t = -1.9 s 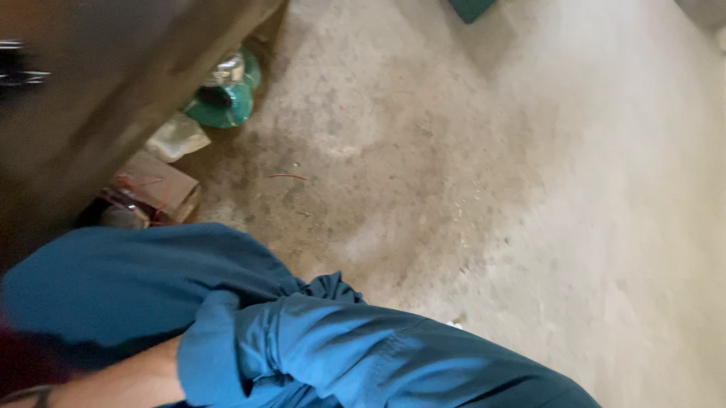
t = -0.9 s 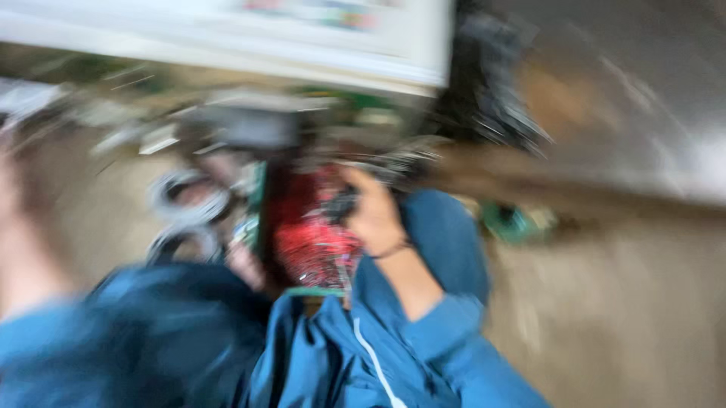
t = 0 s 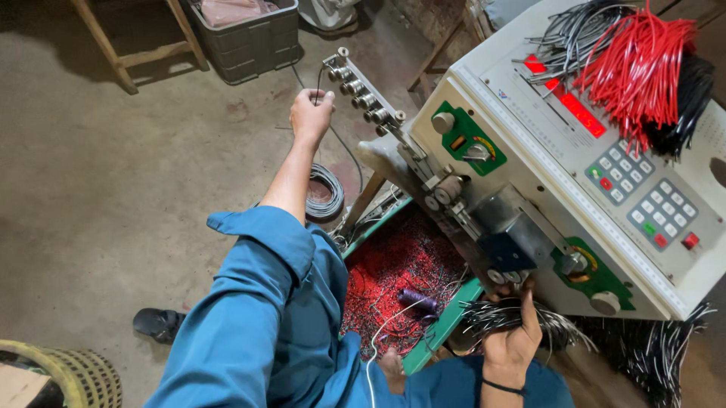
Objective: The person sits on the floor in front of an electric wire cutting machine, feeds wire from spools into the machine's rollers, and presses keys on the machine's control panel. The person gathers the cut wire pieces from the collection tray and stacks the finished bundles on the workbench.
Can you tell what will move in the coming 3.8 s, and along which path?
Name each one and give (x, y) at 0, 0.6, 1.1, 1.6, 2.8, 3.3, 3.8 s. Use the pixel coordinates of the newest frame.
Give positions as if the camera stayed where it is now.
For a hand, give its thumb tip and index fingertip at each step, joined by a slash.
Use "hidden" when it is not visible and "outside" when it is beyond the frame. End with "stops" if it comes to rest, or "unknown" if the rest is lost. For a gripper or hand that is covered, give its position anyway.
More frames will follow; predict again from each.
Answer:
bundle of cut black wires: (517, 321) (517, 321) (516, 320) (509, 310) (490, 297) stops
left hand: (330, 91)/(321, 92) (329, 94)/(321, 97) (329, 92)/(321, 95) (326, 86)/(315, 86) (304, 84)/(298, 83) unknown
right hand: (529, 294)/(526, 282) (530, 295)/(525, 286) (529, 294)/(526, 284) (519, 283)/(516, 269) (477, 268)/(466, 263) (475, 268)/(466, 266) (494, 274)/(487, 267)

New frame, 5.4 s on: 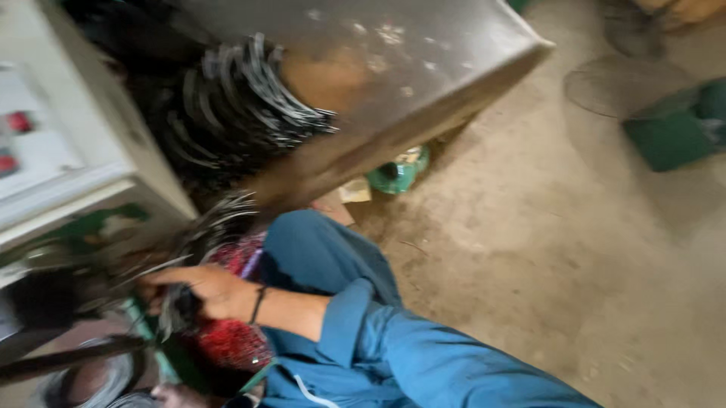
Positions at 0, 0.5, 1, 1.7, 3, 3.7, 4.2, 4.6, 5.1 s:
right hand: (154, 276)/(144, 285) (151, 283)/(136, 281) (154, 282)/(132, 278) (155, 283)/(138, 287) (168, 245)/(152, 248) (156, 247)/(134, 241) (151, 247)/(126, 235) (157, 243)/(141, 240) (153, 240)/(138, 235)

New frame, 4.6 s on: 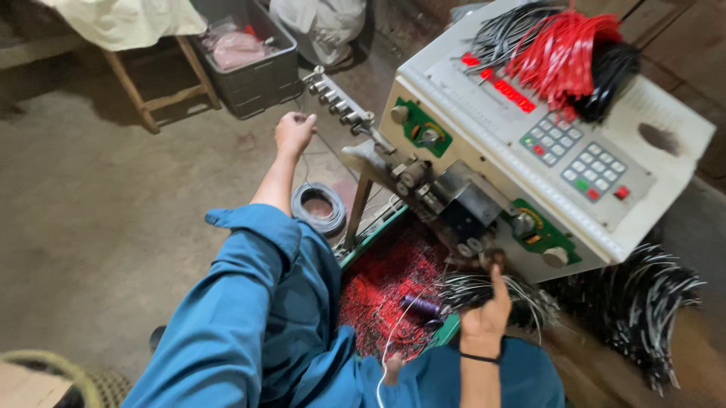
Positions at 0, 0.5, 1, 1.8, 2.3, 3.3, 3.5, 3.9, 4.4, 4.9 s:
long black feed wire: (303, 113) (301, 110) (299, 110) (302, 110) (301, 109) (301, 112) (296, 115) (299, 111) (323, 151) (330, 157)
left hand: (317, 111)/(308, 114) (315, 113)/(307, 116) (314, 114)/(308, 117) (313, 115)/(307, 118) (313, 115)/(306, 118) (315, 118)/(307, 121) (315, 118)/(307, 120) (314, 119)/(304, 121) (330, 96)/(329, 77) (345, 91)/(340, 85)

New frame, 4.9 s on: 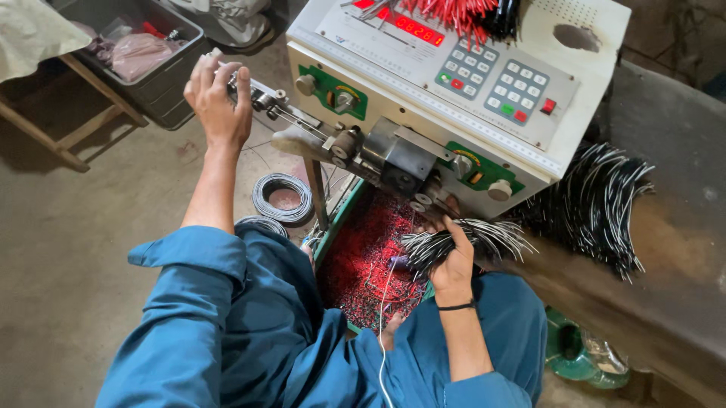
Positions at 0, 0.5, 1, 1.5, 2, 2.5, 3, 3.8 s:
long black feed wire: (255, 147) (306, 127) (308, 132) (306, 131) hidden hidden hidden hidden
left hand: (245, 70)/(239, 65) (293, 75)/(291, 76) (295, 91)/(289, 81) (295, 92)/(289, 81) (291, 92)/(286, 83) (277, 106)/(279, 98) (284, 102)/(296, 100) (286, 103)/(293, 103)
right hand: (449, 220)/(447, 201) (448, 221)/(444, 209) (450, 219)/(447, 208) (450, 219)/(445, 210) (449, 219)/(443, 215) stops

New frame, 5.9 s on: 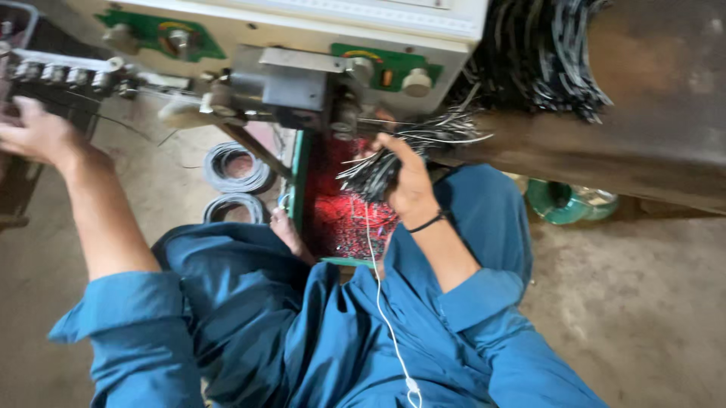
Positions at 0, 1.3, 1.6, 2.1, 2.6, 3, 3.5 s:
long black feed wire: (102, 117) (68, 101) (70, 104) stops
left hand: (12, 77)/outside (82, 100)/(48, 108) (96, 99)/(91, 102) (87, 99)/(87, 113) (87, 97)/(91, 112) stops
right hand: (384, 134)/(382, 139) (389, 131)/(386, 123) (386, 136)/(381, 124) (384, 135)/(378, 124) (383, 139)/(377, 119) (381, 132)/(380, 143) (384, 134)/(379, 129)

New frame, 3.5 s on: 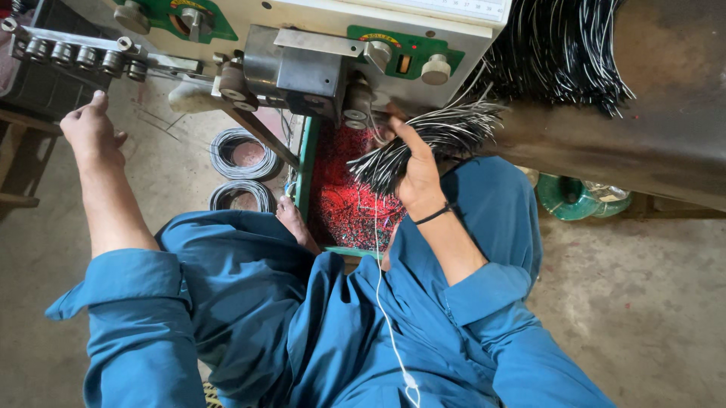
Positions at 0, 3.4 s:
bundle of cut black wires: (420, 141) (635, 20)
right hand: (397, 122)/(392, 117) (379, 9)/outside

